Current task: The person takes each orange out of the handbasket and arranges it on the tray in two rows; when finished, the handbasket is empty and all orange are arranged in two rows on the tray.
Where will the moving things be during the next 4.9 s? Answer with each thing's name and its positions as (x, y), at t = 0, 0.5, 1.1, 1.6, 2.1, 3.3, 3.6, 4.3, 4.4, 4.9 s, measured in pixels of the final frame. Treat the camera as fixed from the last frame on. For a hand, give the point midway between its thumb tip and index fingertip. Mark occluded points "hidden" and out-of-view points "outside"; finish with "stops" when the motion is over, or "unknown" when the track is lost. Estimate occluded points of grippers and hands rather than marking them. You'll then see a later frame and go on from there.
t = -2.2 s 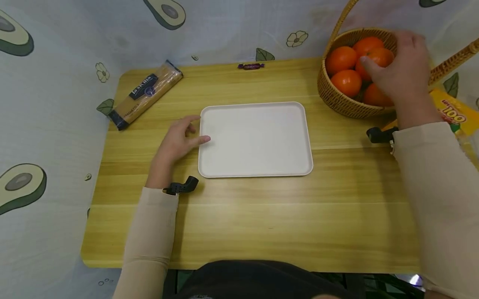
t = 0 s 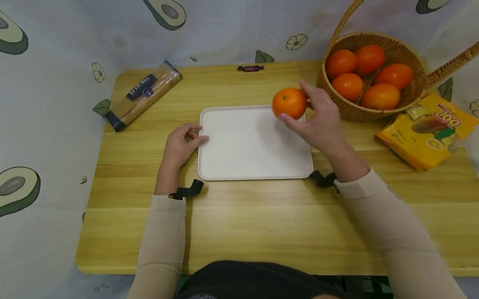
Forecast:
orange: (290, 104) (222, 124) (209, 112) stops
right hand: (299, 98) (231, 121) (218, 109) (218, 112) (219, 112) (290, 86) (343, 68) (357, 74) (357, 75) (354, 80)

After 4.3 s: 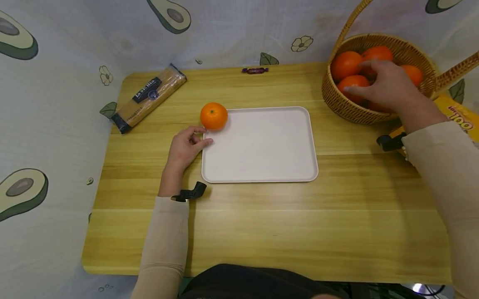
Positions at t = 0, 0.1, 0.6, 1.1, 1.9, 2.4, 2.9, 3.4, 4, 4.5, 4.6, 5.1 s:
orange: (353, 88) (353, 88) (353, 88) (362, 79) (367, 60) (327, 89) (269, 120) (250, 110) (255, 110) stops
right hand: (364, 75) (363, 76) (361, 81) (372, 69) (377, 51) (336, 86) (279, 118) (259, 109) (265, 111) stops

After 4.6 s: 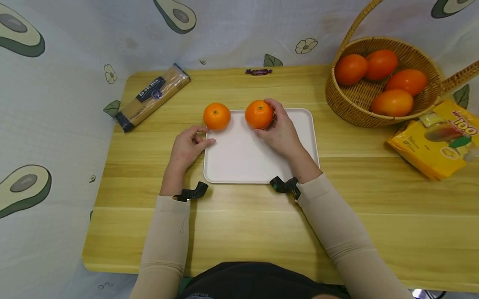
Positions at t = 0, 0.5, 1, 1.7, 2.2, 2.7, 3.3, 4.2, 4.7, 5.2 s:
orange: (391, 103) (391, 103) (391, 103) (391, 103) (391, 103) (391, 103) (389, 103) (391, 100) (397, 84) (390, 81)
right hand: (268, 116) (268, 115) (269, 113) (328, 81) (393, 80) (408, 86) (397, 94) (401, 91) (408, 73) (401, 71)

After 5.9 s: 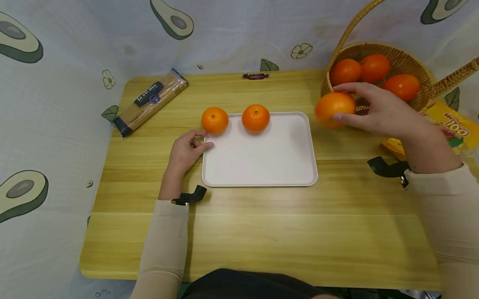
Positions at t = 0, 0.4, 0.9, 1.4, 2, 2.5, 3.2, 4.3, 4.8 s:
orange: (335, 110) (307, 116) (295, 116) (293, 119) (295, 118) (299, 117) stops
right hand: (347, 102) (320, 107) (310, 106) (307, 108) (312, 105) (309, 109) (310, 109) (394, 78) (400, 76)

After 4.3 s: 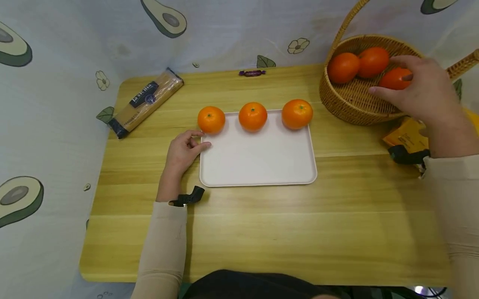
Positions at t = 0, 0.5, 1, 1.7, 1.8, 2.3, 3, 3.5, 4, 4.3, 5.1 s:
orange: (397, 81) (396, 82) (394, 81) (392, 80) (392, 80) (395, 77) (388, 68) (353, 86) (293, 129) (259, 149) (213, 160)
right hand: (394, 72) (400, 69) (399, 70) (400, 74) (400, 74) (403, 72) (399, 65) (365, 87) (305, 133) (269, 156) (222, 158)

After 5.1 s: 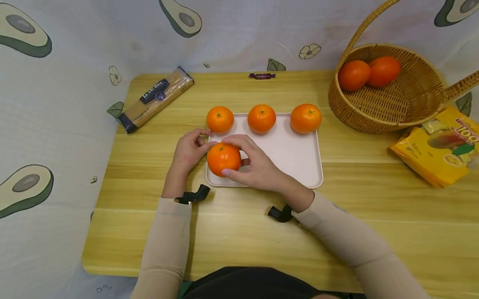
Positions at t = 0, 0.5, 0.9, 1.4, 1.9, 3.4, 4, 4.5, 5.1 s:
orange: (224, 159) (221, 165) (218, 168) stops
right hand: (231, 158) (226, 163) (224, 167) (223, 170) (223, 172) (223, 172) (261, 134) (362, 74) (393, 64)

